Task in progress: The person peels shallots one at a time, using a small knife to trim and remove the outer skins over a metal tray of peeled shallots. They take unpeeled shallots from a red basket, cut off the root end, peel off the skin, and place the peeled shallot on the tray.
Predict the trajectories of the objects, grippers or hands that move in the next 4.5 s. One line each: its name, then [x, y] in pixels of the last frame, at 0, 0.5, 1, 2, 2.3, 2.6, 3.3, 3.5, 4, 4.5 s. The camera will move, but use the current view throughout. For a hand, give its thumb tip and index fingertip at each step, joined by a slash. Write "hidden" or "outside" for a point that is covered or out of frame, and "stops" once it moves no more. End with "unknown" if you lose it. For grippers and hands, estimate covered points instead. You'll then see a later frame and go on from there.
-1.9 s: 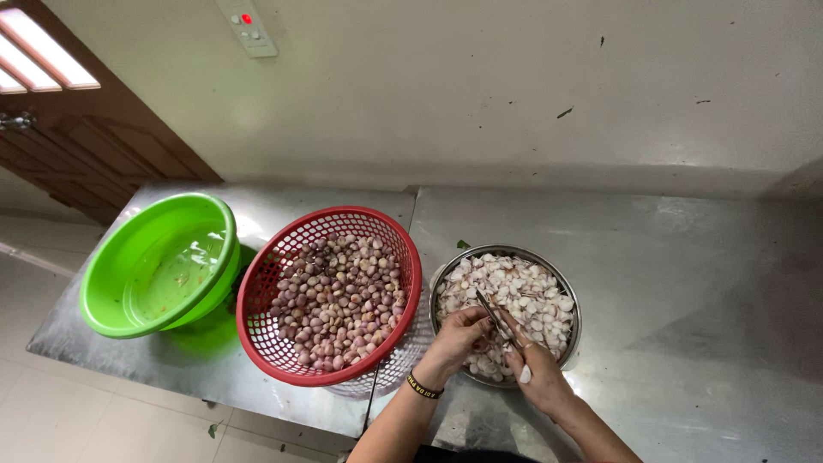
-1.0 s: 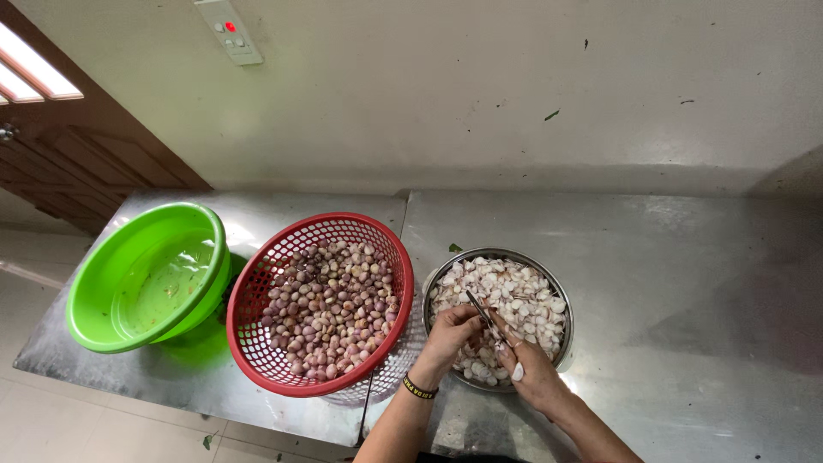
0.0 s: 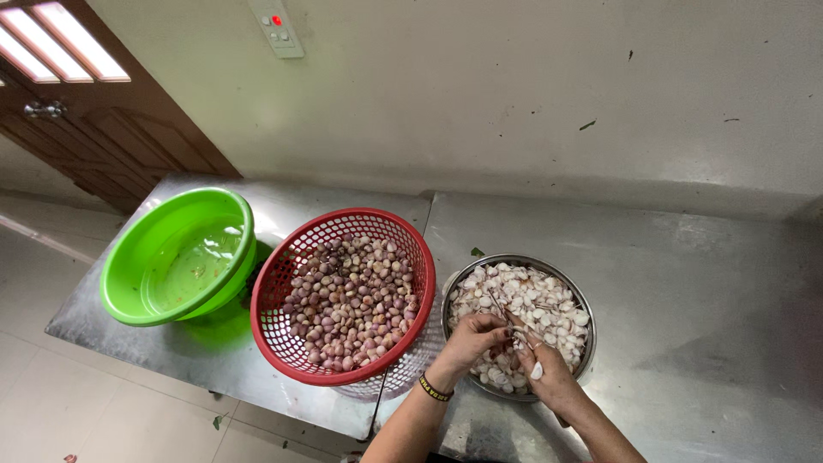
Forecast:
small knife: [519, 338] [525, 341] [531, 350] [535, 341] [534, 347] [534, 353] [532, 355] [533, 355] [534, 353] [533, 348]
left hand: [509, 328]/[513, 330] [512, 321]/[514, 320] [509, 309]/[513, 311] [519, 317]/[523, 319] [507, 311]/[513, 309] [509, 314]/[512, 312] [521, 328]/[520, 336] [510, 315]/[510, 325] [522, 330]/[521, 339] [495, 327]/[498, 316]
right hand: [521, 350]/[515, 342] [527, 354]/[516, 357] [527, 354]/[519, 363] [532, 343]/[523, 347] [537, 348]/[527, 357] [532, 355]/[523, 361] [530, 353]/[523, 363] [534, 350]/[524, 363] [537, 351]/[523, 370] [535, 333]/[518, 350]

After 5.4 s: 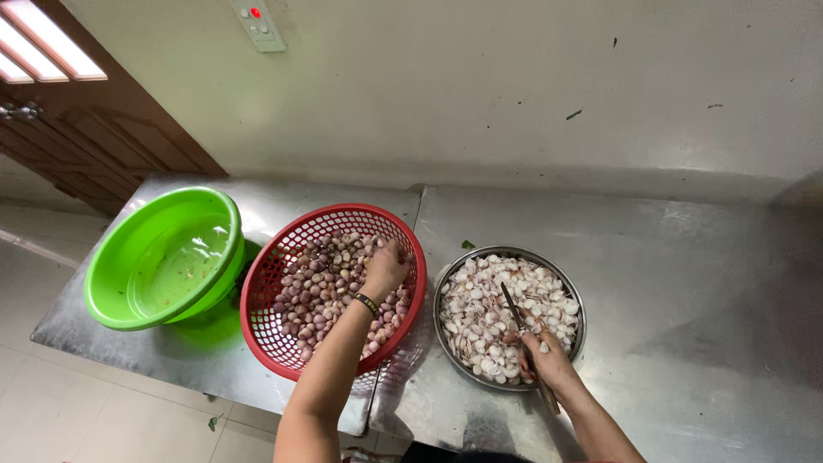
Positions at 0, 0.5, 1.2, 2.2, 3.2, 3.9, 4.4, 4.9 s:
small purple shallot: hidden [409, 249] [493, 316] [499, 320] [495, 322] [497, 316] [497, 320] [488, 314]
left hand: [410, 255]/[402, 248] [421, 249]/[419, 242] [497, 312]/[505, 310] [499, 318]/[505, 317] [496, 316]/[502, 315] [495, 315]/[503, 309] [495, 317]/[499, 310] [488, 313]/[493, 309]
right hand: [525, 334]/[507, 341] [522, 333]/[507, 347] [517, 350]/[514, 314] [523, 347]/[516, 309] [521, 350]/[511, 316] [517, 350]/[509, 316] [509, 343]/[504, 344] [511, 349]/[508, 323]

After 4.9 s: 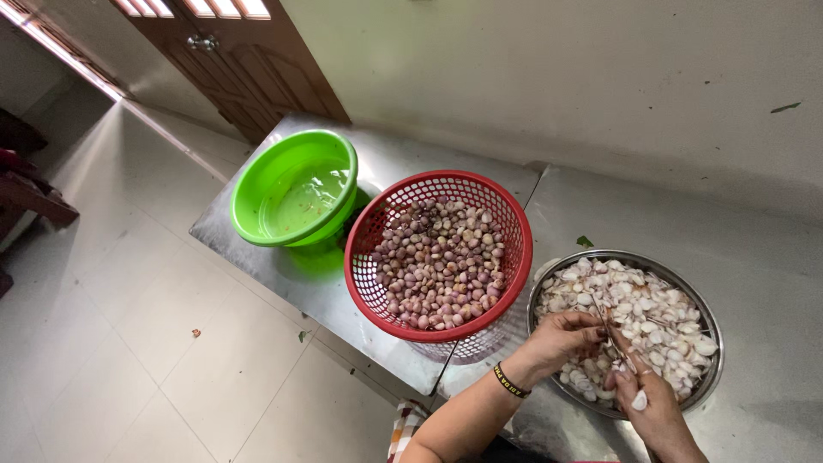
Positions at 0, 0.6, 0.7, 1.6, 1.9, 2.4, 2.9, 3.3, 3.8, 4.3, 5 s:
small knife: [624, 358] [627, 361] [627, 363] [631, 362] [629, 362] [644, 373] [643, 366] [651, 355] [647, 358] [643, 358] [619, 368]
small purple shallot: [603, 329] [604, 322] [603, 323] [614, 336] [613, 338] [621, 337] [634, 351] hidden hidden hidden hidden
small purple shallot: hidden hidden hidden hidden hidden hidden hidden hidden hidden [491, 218] [600, 333]
left hand: [603, 328]/[610, 325] [603, 317]/[616, 315] [605, 318]/[617, 317] [615, 334]/[622, 334] [617, 336]/[621, 339] [622, 336]/[626, 342] [639, 349]/[636, 355] [622, 339]/[628, 332] [476, 203]/[470, 203] [497, 223]/[491, 213] [597, 339]/[608, 332]
right hand: [619, 373]/[621, 343] [625, 376]/[626, 346] [622, 377]/[624, 343] [629, 372]/[626, 342] [632, 375]/[626, 343] [650, 381]/[639, 347] [641, 370]/[639, 343] [654, 349]/[642, 331] [641, 359]/[625, 361] [641, 358]/[640, 335] [617, 379]/[617, 357]

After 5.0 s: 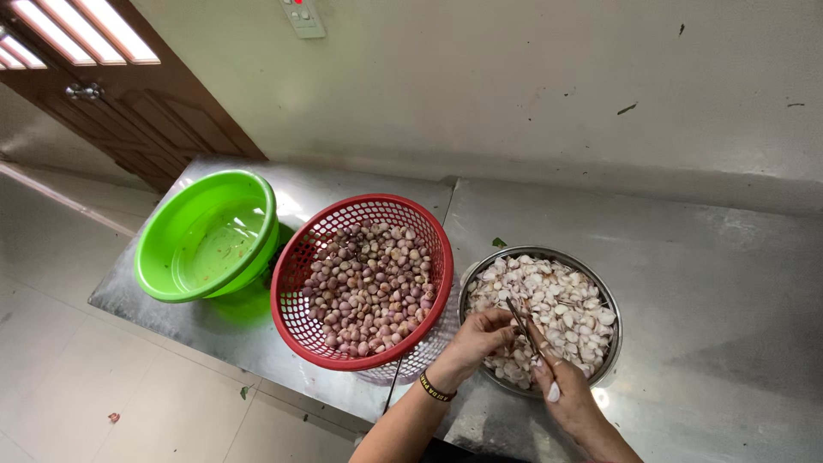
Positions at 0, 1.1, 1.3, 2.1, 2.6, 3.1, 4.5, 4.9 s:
right hand: [535, 363]/[533, 343] [536, 364]/[536, 331] [534, 354]/[533, 318] [536, 360]/[531, 326] [537, 352]/[531, 325] [536, 345]/[532, 324] [538, 350]/[528, 357] [542, 358]/[536, 331]

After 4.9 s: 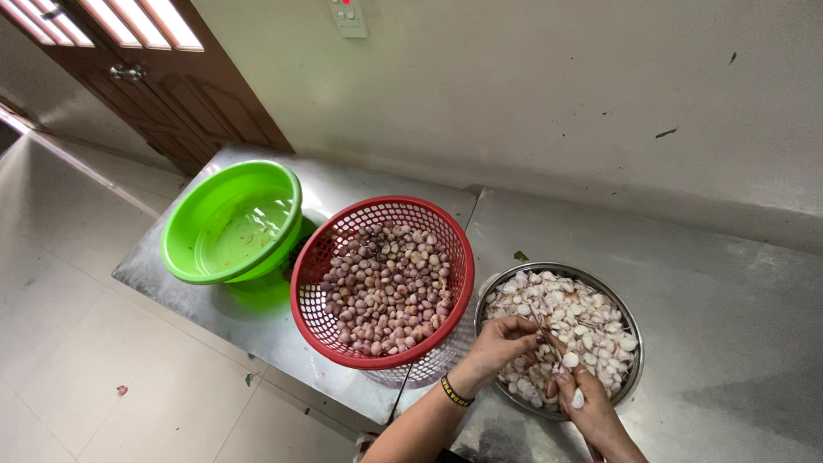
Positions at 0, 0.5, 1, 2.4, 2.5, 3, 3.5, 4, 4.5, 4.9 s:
small purple shallot: [539, 336] [535, 329] [543, 338] [539, 330] [540, 331] [553, 347] hidden hidden hidden hidden
small purple shallot: hidden hidden hidden hidden hidden hidden hidden [381, 260] [518, 318] [533, 336]
left hand: [537, 336]/[540, 331] [534, 327]/[538, 321] [542, 339]/[544, 338] [542, 326]/[545, 330] [543, 326]/[546, 329] [553, 343]/[554, 350] [499, 313]/[505, 308] [393, 263]/[390, 262] [522, 325]/[530, 325] [533, 344]/[540, 335]
right hand: [560, 377]/[556, 349] [559, 363]/[547, 384] [561, 370]/[554, 389] [566, 362]/[548, 383] [568, 364]/[550, 387] [564, 367]/[556, 382] [567, 350]/[566, 326] [567, 357]/[566, 338] [540, 370]/[543, 330] [549, 379]/[549, 340]

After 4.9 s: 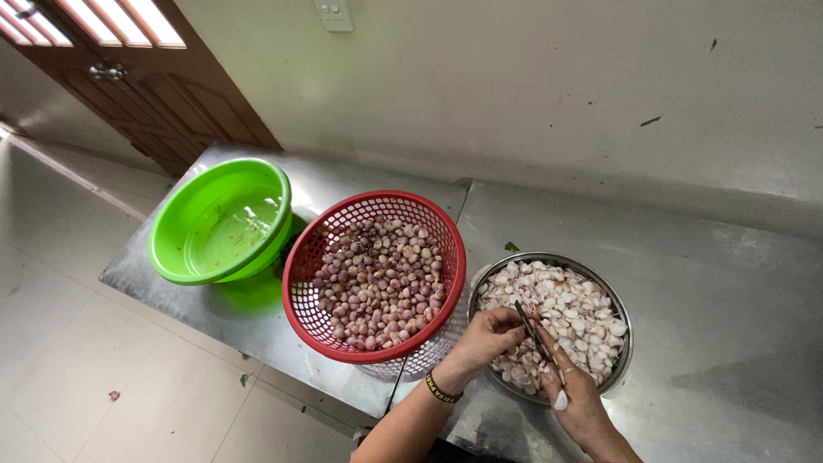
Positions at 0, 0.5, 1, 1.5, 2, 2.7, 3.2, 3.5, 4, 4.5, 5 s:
small knife: [545, 355] [549, 352] [550, 346] [552, 353] [560, 357] [557, 357] [565, 367] [571, 353] [567, 352] [558, 346] [552, 354]
small purple shallot: [525, 324] [529, 325] [539, 331] [538, 332] [540, 325] [546, 340] [546, 343] hidden hidden hidden hidden
pale pink shallot: hidden hidden hidden hidden hidden hidden hidden hidden [398, 231] [465, 266] [530, 320]
left hand: [525, 333]/[532, 324] [529, 328]/[534, 323] [535, 334]/[542, 330] [539, 333]/[548, 329] [537, 325]/[542, 325] [548, 337]/[551, 341] [546, 344]/[542, 348] [526, 328]/[518, 311] [409, 238]/[405, 231] [456, 267]/[467, 259] [533, 328]/[535, 311]
right hand: [541, 366]/[540, 326] [548, 366]/[544, 328] [550, 356]/[549, 323] [554, 366]/[549, 330] [556, 355]/[549, 363] [561, 361]/[549, 352] [573, 369]/[562, 352] [575, 349]/[573, 338] [568, 347]/[561, 346] [557, 351]/[542, 347] [551, 368]/[551, 334]

